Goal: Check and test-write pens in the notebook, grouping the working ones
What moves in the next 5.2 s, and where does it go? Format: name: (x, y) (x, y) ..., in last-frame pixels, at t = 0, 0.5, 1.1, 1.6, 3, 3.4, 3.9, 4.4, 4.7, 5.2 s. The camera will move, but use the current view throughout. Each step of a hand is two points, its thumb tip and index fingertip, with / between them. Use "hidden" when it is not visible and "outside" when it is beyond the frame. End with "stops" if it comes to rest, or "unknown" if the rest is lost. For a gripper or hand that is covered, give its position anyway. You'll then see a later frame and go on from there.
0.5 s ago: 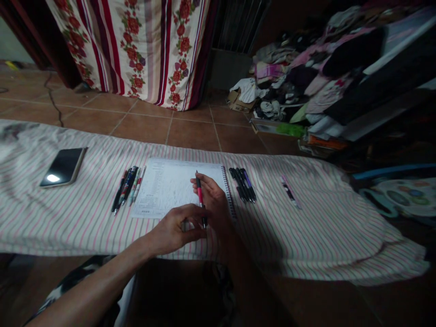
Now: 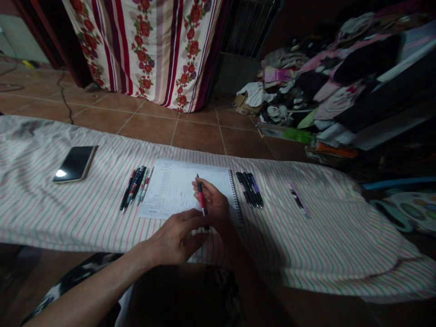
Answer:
pink pen with black grip: (202, 202) (224, 182) (212, 176) (193, 154) (194, 156) (193, 157) (188, 158) (187, 159) (187, 159) (194, 158)
left hand: (203, 237)/(216, 223) (197, 249)/(206, 244) (177, 189)/(180, 182) (171, 191)/(175, 179) stops
right hand: (196, 194)/(196, 180) (211, 180)/(205, 179) (196, 171)/(198, 171) (177, 155)/(178, 158) (177, 158)/(178, 161) (177, 158)/(177, 161) (173, 159)/(173, 161) (173, 160)/(173, 162) (173, 161)/(172, 163) (178, 156)/(177, 157)

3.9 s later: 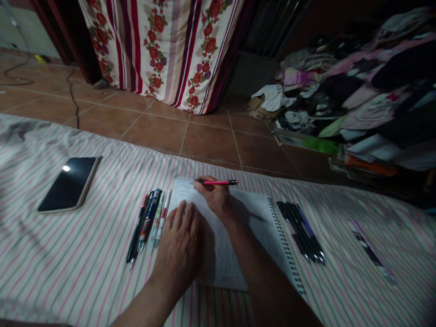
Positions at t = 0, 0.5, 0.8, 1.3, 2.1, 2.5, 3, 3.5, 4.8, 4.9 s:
pink pen with black grip: (217, 183) (215, 182) (214, 182) (225, 183) (272, 199) (366, 240) (337, 234) (320, 229) (314, 229) (319, 231)
left hand: (195, 233)/(199, 212) (196, 233)/(199, 212) (196, 232)/(199, 212) (196, 233)/(199, 212) (206, 233)/(204, 223) (221, 252)/(221, 238) (225, 256)/(223, 242) (222, 253)/(222, 240) (216, 253)/(216, 240) (214, 252)/(214, 241)
right hand: (196, 183)/(195, 183) (195, 183)/(194, 184) (195, 183)/(194, 185) (203, 178)/(201, 179) (249, 190)/(246, 184) (332, 244)/(320, 238) (332, 256)/(329, 245) (320, 246)/(317, 237) (320, 241)/(315, 230) (320, 235)/(313, 223)

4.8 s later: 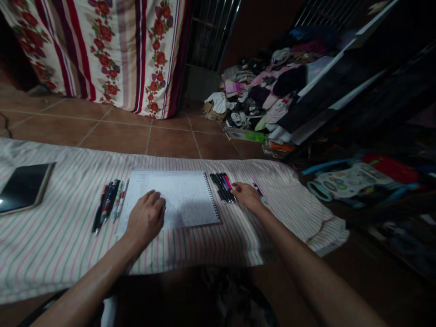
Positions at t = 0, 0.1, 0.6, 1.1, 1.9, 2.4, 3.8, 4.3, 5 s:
dark pen with orange top: (102, 207) (102, 207) (102, 207) (102, 207) (93, 204) (93, 203) (88, 199) (115, 190) (109, 193)
left hand: (163, 207)/(164, 202) (161, 207)/(163, 203) (136, 207)/(141, 204) (84, 210)/(92, 209) (88, 217)/(96, 210) (90, 219)/(95, 210) (82, 207)/(86, 198) (109, 201)/(111, 193) (107, 206)/(112, 198)
right hand: (232, 190)/(231, 185) (229, 185)/(228, 181) (170, 193)/(167, 191) (146, 207)/(142, 206) stops

